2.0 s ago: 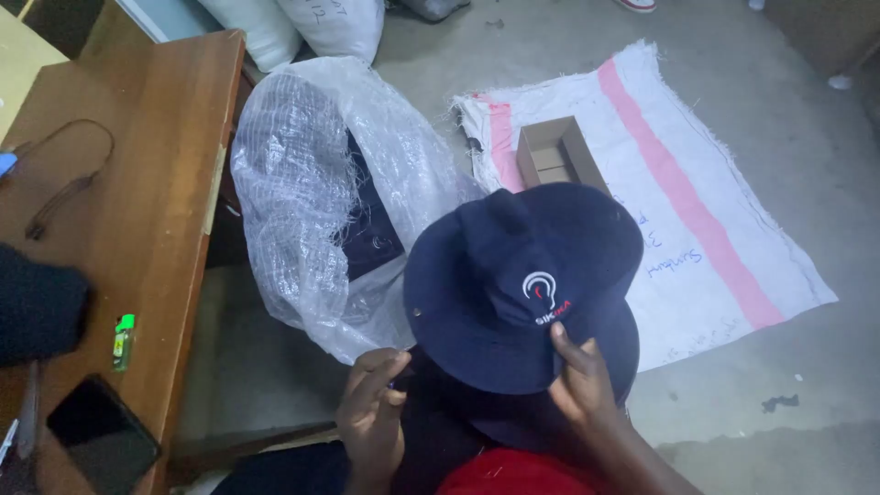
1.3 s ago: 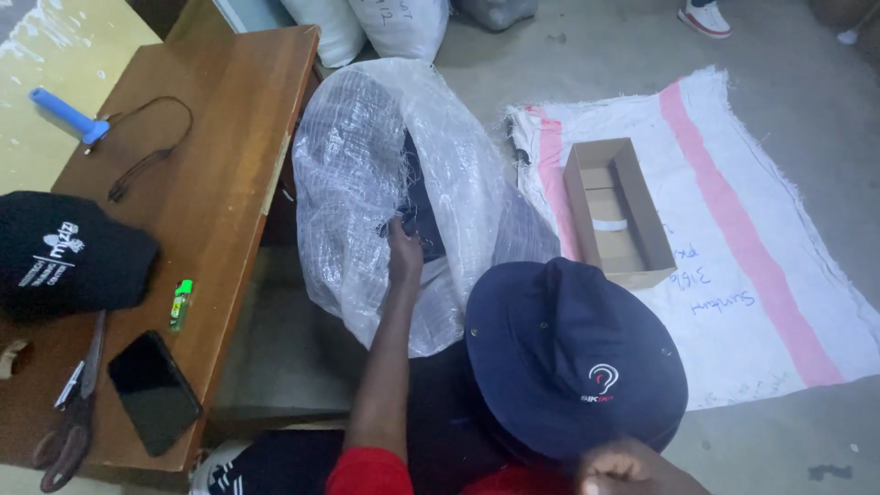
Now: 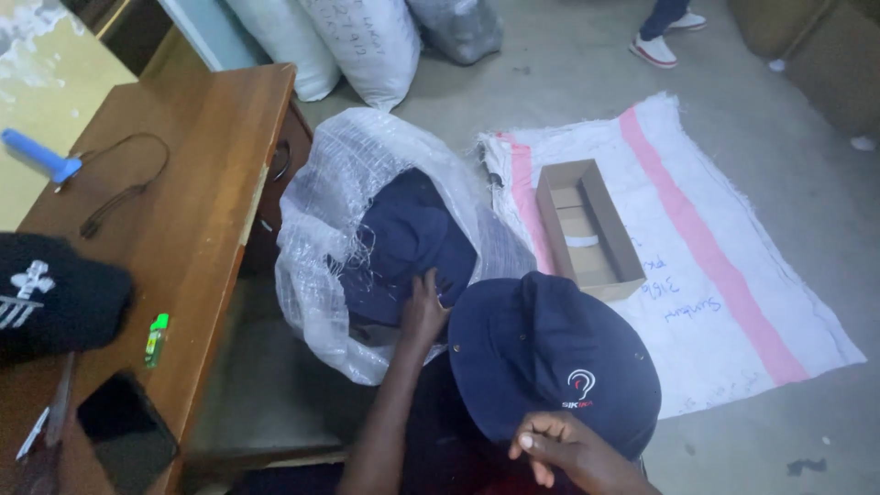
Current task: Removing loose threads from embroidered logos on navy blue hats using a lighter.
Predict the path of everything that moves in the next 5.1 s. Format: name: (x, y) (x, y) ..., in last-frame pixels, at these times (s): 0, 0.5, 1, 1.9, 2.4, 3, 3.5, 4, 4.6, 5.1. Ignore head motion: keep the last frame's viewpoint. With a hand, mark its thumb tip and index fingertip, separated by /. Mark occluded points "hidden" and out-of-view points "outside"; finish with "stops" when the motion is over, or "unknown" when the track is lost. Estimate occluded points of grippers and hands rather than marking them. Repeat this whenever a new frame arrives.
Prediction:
navy bucket hat with logo: (410, 250) (413, 255) (538, 370) (515, 374) (516, 370) (500, 370) (475, 385) (478, 378) stops
small purple thread snips: hidden (346, 310) (377, 339) (434, 394) (427, 413) (421, 401) (407, 379) (445, 392) stops
left hand: (456, 304)/(434, 271) (392, 298)/(393, 291) (395, 387)/(418, 390) (477, 395)/(435, 339) (456, 405)/(439, 343) (453, 407)/(459, 369) (441, 371)/(448, 355) (443, 411)/(468, 390) (433, 404)/(467, 392) (464, 413)/(469, 386)
right hand: (518, 435)/(513, 459) (537, 420)/(520, 439) (594, 443)/(566, 431) (641, 439)/(608, 429) (629, 392)/(596, 386) (560, 418)/(546, 424) (555, 416)/(532, 406) (536, 400)/(517, 375) (538, 401)/(508, 389) (543, 396)/(509, 383)

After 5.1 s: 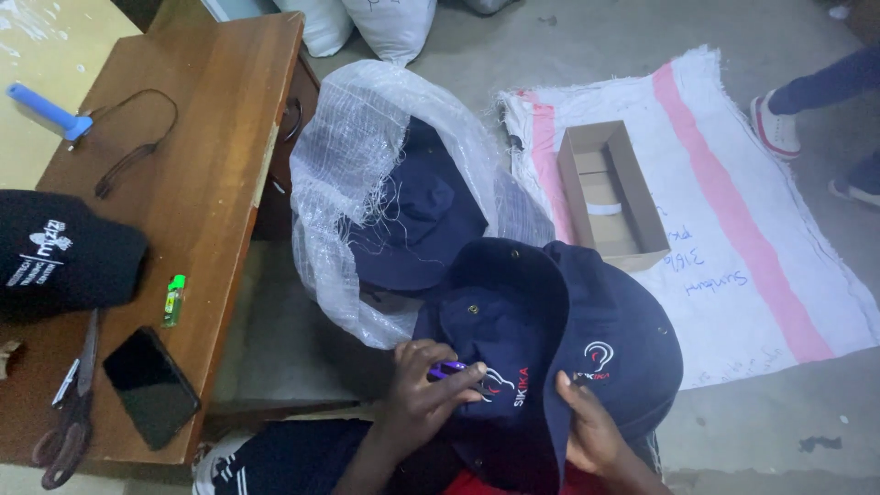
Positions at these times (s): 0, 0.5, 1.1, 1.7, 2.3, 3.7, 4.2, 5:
small purple thread snips: (454, 371) (462, 368) (470, 371) (470, 391) (464, 393) (462, 398) (460, 403) (466, 405)
left hand: (477, 393)/(482, 367) (487, 380)/(491, 369) (497, 383)/(501, 370) (503, 410)/(500, 386) (493, 407)/(494, 383) (493, 414)/(492, 386) (490, 412)/(490, 391) (494, 405)/(495, 394)
right hand: (559, 374)/(523, 360) (554, 375)/(517, 360) (560, 375)/(529, 364) (541, 382)/(520, 383) (551, 360)/(518, 357) (517, 393)/(508, 372) (528, 383)/(510, 369) (528, 389)/(509, 373)

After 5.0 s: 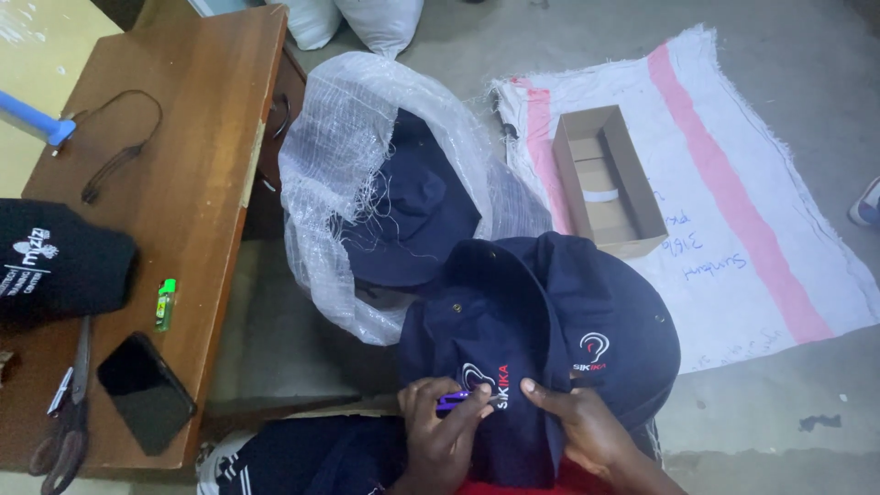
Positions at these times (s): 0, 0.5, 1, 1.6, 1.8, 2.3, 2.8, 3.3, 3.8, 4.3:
right hand: (521, 382)/(502, 365) (523, 382)/(509, 362) (523, 382)/(504, 370) (521, 385)/(506, 376) (525, 383)/(506, 371) (527, 380)/(507, 370) (526, 383)/(509, 376) (527, 384)/(507, 370) (516, 402)/(504, 382) (517, 402)/(508, 387)

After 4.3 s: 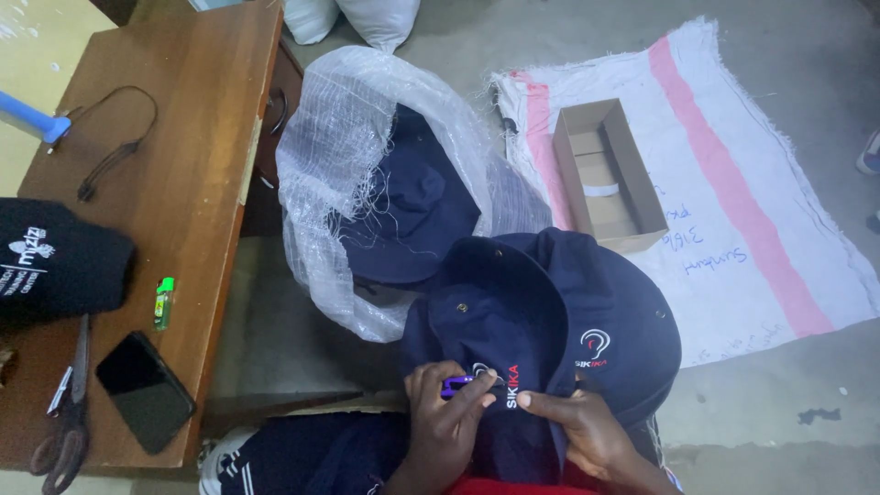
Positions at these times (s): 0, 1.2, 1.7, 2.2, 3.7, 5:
navy bucket hat with logo: (488, 355) (484, 352) (492, 363) (499, 361) (483, 368) (504, 369)
small purple thread snips: (462, 382) (466, 381) (461, 380) (458, 379) (470, 466) (480, 379)
left hand: (490, 392)/(494, 374) (492, 392)/(497, 372) (492, 384)/(494, 372) (492, 386)/(493, 373) (495, 448)/(512, 442) (491, 385)/(501, 364)
right hand: (517, 401)/(508, 386) (514, 399)/(506, 386) (516, 401)/(506, 382) (517, 402)/(508, 381) (519, 397)/(517, 390) (524, 375)/(508, 359)

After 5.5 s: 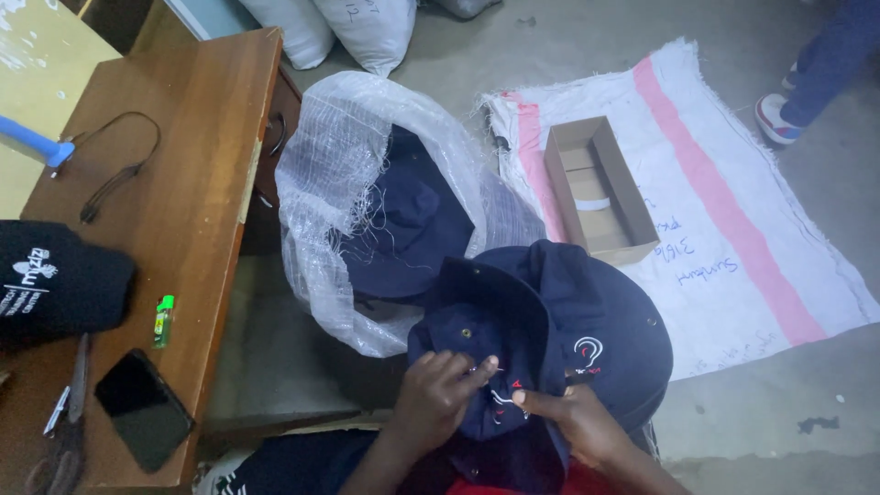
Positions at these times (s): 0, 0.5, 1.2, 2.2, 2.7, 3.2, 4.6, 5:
navy bucket hat with logo: (487, 366) (487, 362) (581, 280) (622, 314) stops
navy bucket hat with logo: (408, 217) (408, 217) (408, 217) (372, 236) (506, 376) (450, 384) (504, 353) (506, 352)
small purple thread snips: (474, 386) (472, 386) (414, 366) hidden hidden hidden (479, 383) (478, 379)
left hand: (472, 383)/(493, 362) (485, 396)/(495, 376) (442, 357)/(443, 329) (374, 271)/(375, 264) (493, 461)/(507, 465) (414, 381)/(415, 375) (495, 392)/(500, 359) (478, 391)/(500, 368)
right hand: (516, 392)/(504, 363) (517, 385)/(504, 362) (614, 349)/(604, 324) (561, 397)/(534, 399) (577, 374)/(564, 360) (470, 472)/(450, 429) (530, 393)/(524, 359) (532, 390)/(526, 357)

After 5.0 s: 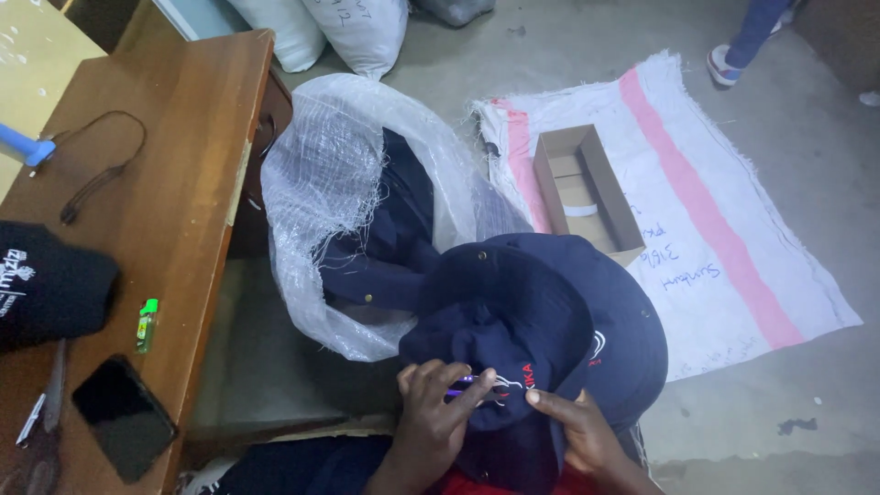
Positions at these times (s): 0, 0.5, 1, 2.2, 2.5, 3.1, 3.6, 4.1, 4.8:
left hand: (470, 397)/(492, 374) (489, 401)/(493, 374) (492, 384)/(492, 376) (484, 391)/(486, 372) (490, 391)/(492, 374) (490, 384)/(494, 378) (483, 388)/(487, 371) (489, 386)/(491, 371) (489, 382)/(489, 371)
right hand: (524, 395)/(517, 362) (522, 397)/(517, 360) (520, 401)/(516, 360) (522, 397)/(512, 372) (520, 399)/(509, 372) (518, 401)/(505, 379) (520, 400)/(506, 377) (519, 399)/(505, 380) (520, 399)/(504, 387)

